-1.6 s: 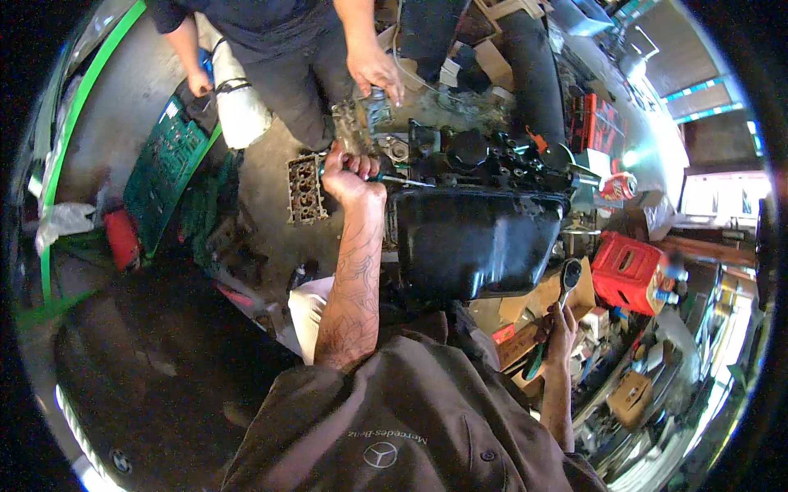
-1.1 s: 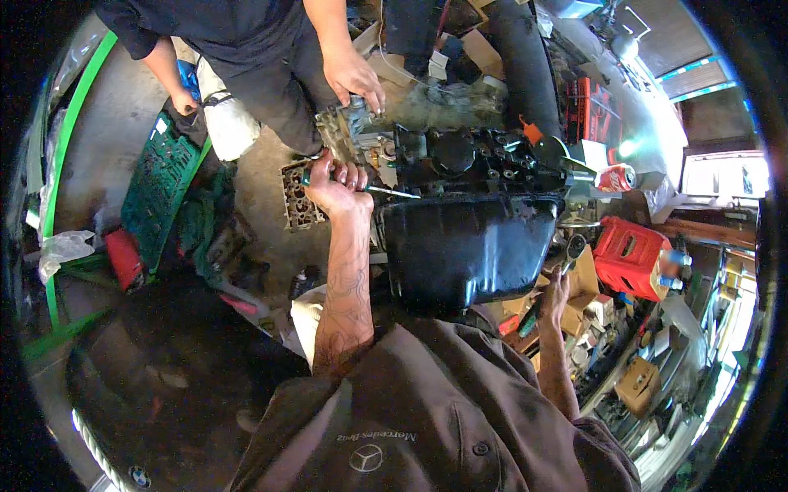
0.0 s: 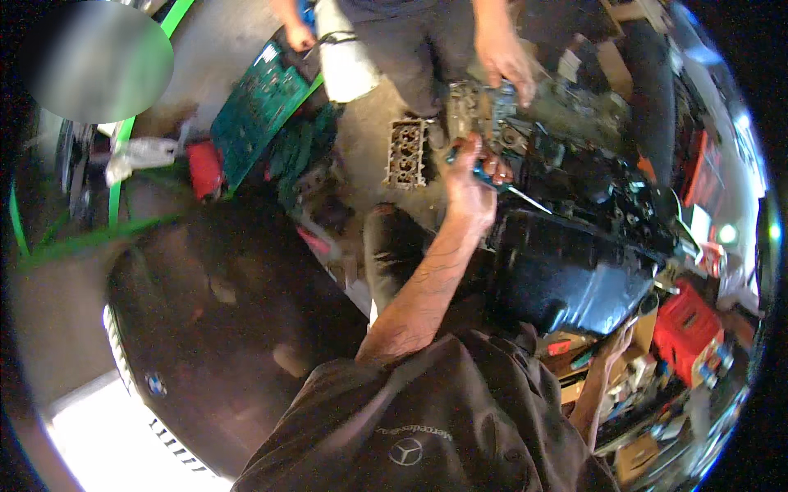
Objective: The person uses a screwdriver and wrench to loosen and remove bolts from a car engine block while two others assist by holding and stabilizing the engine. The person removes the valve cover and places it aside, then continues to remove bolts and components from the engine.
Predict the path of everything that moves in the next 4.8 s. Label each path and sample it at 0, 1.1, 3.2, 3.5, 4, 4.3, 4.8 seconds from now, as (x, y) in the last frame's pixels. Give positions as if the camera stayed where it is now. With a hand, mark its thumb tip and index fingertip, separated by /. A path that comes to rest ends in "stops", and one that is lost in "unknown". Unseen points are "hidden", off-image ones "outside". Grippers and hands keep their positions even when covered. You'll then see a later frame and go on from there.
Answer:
green-handled screwdriver: (502, 184) (522, 189) (489, 193) (491, 195) (531, 187) (514, 185) (512, 185)
ratchet wrench: (619, 331) (368, 315) (404, 188) (445, 176) (394, 181) (368, 184) (379, 208)
left hand: (468, 135)/(477, 156) (314, 115)/(321, 119) (513, 229)/(512, 202) (513, 231)/(515, 203) (550, 224)/(549, 206) (520, 210)/(517, 207) (531, 192)/(513, 203)
right hand: (631, 315)/(623, 308) (377, 301)/(365, 307) (445, 166)/(434, 163) (446, 154)/(443, 157) (411, 158)/(405, 159) (380, 170)/(366, 165) (384, 189)/(364, 190)

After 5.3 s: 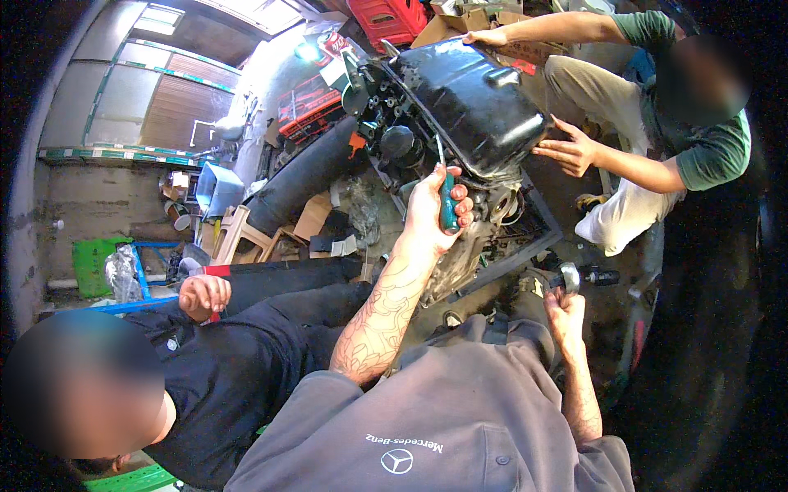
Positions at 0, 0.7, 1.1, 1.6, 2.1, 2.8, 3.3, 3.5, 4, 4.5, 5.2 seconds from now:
green-handled screwdriver: (446, 187) (456, 183) (458, 183) (464, 187) (457, 184) (459, 177) (452, 173) (448, 172) (452, 170) (453, 165) (450, 163)
ratchet wrench: (568, 285) (492, 253) (495, 253) (498, 262) (489, 248) (493, 263) (474, 217) (491, 264) (493, 239) (533, 298) (473, 216)
left hand: (441, 166)/(457, 174) (446, 152)/(462, 162) (445, 152)/(459, 162) (450, 154)/(461, 161) (443, 145)/(455, 152) (450, 141)/(462, 150) (441, 138)/(450, 151) (438, 138)/(446, 153) (441, 132)/(448, 146) (439, 132)/(448, 141) (441, 129)/(446, 139)
right hand: (548, 295)/(560, 311) (483, 275)/(491, 282) (482, 271)/(493, 278) (482, 274)/(489, 276) (474, 273)/(485, 277) (481, 265)/(484, 268) (477, 255)/(483, 252) (470, 261)/(477, 258) (484, 248)/(485, 244) (499, 275)/(506, 284) (474, 232)/(479, 233)

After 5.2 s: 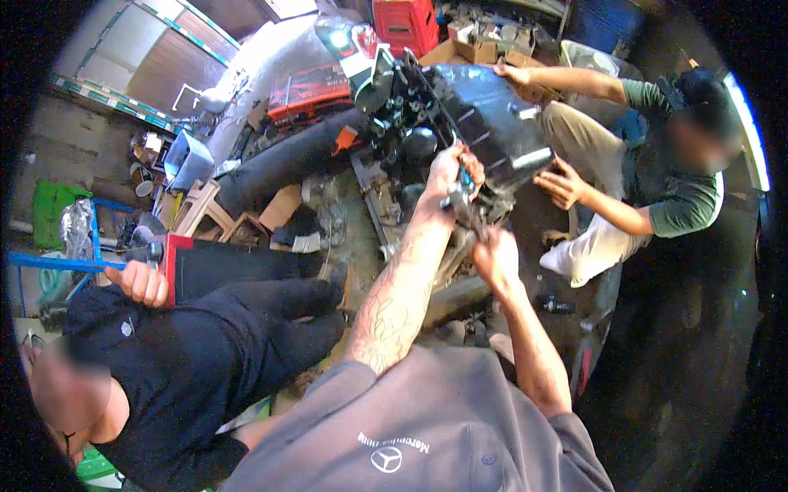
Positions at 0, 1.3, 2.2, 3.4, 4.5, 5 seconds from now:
green-handled screwdriver: (463, 172) (424, 160) (395, 124) (527, 273) (534, 294) (537, 298)
ratchet wrench: (475, 224) (518, 292) (509, 298) (534, 297) (542, 313) (542, 316)
left hand: (461, 140)/(466, 150) (444, 158)/(442, 156) (391, 136)/(385, 128) (419, 268)/(404, 242) (403, 262)/(405, 244) (402, 261)/(401, 241)
right hand: (474, 238)/(477, 241) (503, 304)/(511, 317) (498, 308)/(502, 318) (509, 305)/(516, 301) (520, 322)/(527, 313) (522, 323)/(529, 317)

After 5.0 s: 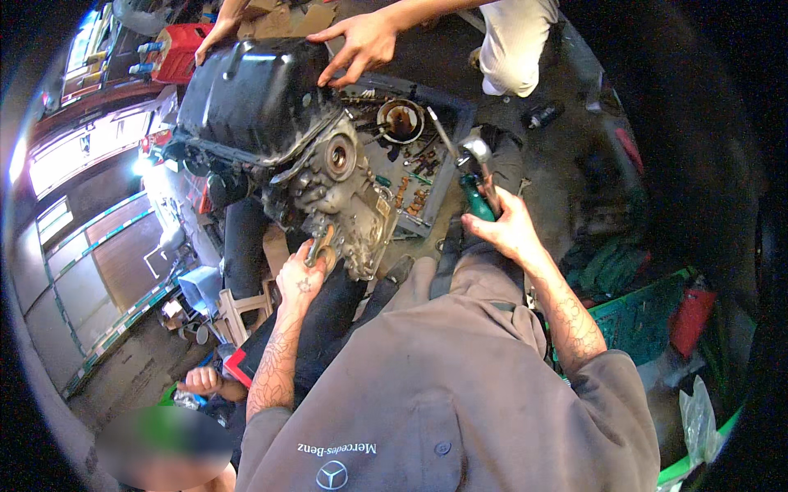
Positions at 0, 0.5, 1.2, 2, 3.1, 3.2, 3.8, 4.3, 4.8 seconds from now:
green-handled screwdriver: (464, 176) (479, 175) (397, 147) (321, 194) (322, 185) (316, 183) (299, 176) (305, 174) (238, 187)
ratchet wrench: (489, 188) (502, 189) (418, 136) (358, 189) (420, 216) (446, 242) (402, 204) (390, 192) (293, 210)
left hand: (322, 261)/(312, 244) (325, 261)/(313, 243) (328, 265)/(315, 248) (299, 224)/(308, 213) (288, 163)/(301, 168) (281, 162)/(294, 167) (261, 156)/(270, 161) (272, 155)/(287, 157) (278, 205)/(249, 190)
right hand: (467, 220)/(477, 202) (483, 222)/(491, 201) (418, 179)/(412, 159) (339, 225)/(345, 201) (388, 228)/(404, 224) (406, 222)/(420, 223) (391, 212)/(400, 213) (365, 214)/(353, 178) (298, 227)/(271, 188)

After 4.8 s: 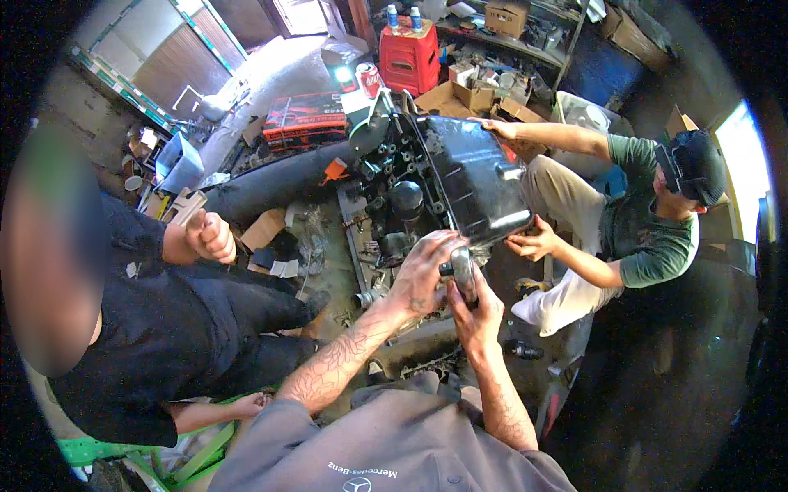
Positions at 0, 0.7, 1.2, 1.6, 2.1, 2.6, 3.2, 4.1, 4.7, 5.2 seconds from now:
green-handled screwdriver: (453, 229) (462, 257) (461, 248) (458, 236) (454, 234) (447, 227) (415, 182) (397, 204) (402, 210) (378, 226)
ratchet wrench: (467, 283) (482, 329) (472, 319) (488, 323) (498, 304) (478, 328) (497, 320) (509, 309) (505, 318) (526, 350)
left hand: (457, 268)/(459, 242) (481, 245)/(466, 251) (479, 235)/(467, 241) (476, 222)/(460, 229) (473, 217)/(457, 224) (470, 210)/(453, 216) (419, 195)/(409, 188) (383, 216)/(384, 203) (389, 230)/(385, 212) (388, 242)/(375, 249)
right hand: (453, 291)/(471, 259) (478, 338)/(484, 345) (472, 326)/(477, 336) (476, 322)/(475, 334) (485, 311)/(485, 314) (477, 326)/(484, 328) (494, 320)/(498, 335) (512, 312)/(492, 325) (508, 327)/(489, 335) (526, 358)/(513, 368)

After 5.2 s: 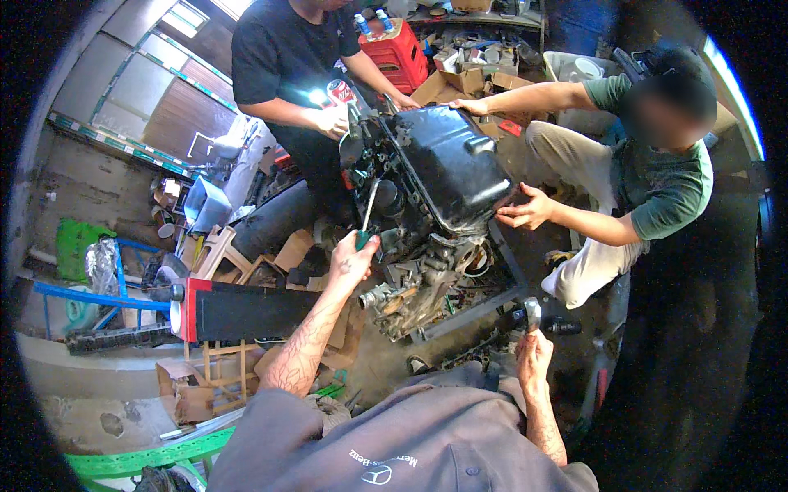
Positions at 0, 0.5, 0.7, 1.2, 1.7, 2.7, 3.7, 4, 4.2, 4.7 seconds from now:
green-handled screwdriver: (366, 226) (358, 338) (368, 367) (377, 353) (379, 365) (382, 359) (368, 379) (390, 375) (454, 333) (455, 281)
ratchet wrench: (533, 326) (547, 338) (543, 331) (543, 330) (545, 329) (540, 325) (538, 422) (537, 403) (554, 378) (517, 312)
left hand: (377, 239)/(368, 248) (366, 344)/(360, 350) (375, 376)/(365, 378) (383, 362)/(378, 363) (385, 373)/(380, 376) (387, 370)/(382, 371) (366, 386)/(365, 388) (392, 381)/(384, 381) (461, 340)/(459, 344) (458, 280)/(455, 285)
right hand: (531, 334)/(525, 347) (544, 343)/(536, 361) (542, 338)/(535, 357) (545, 334)/(538, 353) (545, 333)/(542, 354) (541, 329)/(538, 346) (531, 422)/(526, 431) (532, 406)/(532, 414) (548, 383)/(549, 392) (514, 315)/(519, 319)

